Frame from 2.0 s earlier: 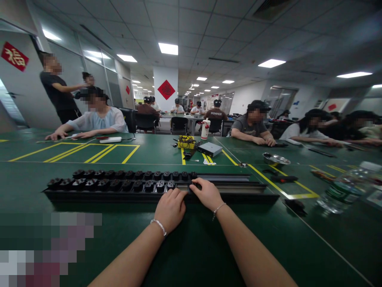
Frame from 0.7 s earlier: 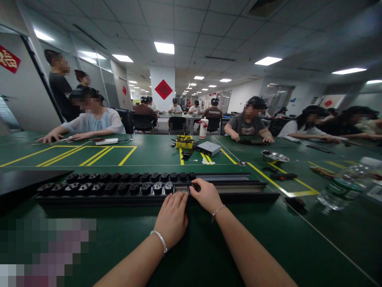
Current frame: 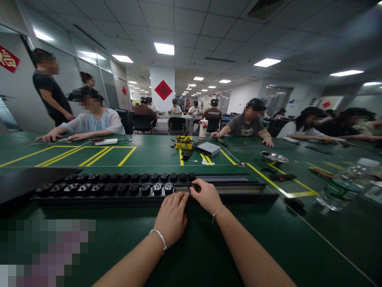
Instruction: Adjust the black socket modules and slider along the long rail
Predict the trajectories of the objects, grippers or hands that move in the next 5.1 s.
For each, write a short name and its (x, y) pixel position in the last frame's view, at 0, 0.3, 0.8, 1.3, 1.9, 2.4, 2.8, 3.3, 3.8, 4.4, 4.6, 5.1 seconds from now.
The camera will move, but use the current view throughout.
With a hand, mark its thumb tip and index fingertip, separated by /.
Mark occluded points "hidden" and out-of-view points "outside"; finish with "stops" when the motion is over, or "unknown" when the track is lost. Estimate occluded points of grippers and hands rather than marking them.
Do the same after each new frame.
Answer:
right hand: (192, 188)/(192, 184) (192, 188)/(192, 184) (199, 196)/(199, 182) (202, 202)/(197, 194) (203, 201)/(198, 194) stops

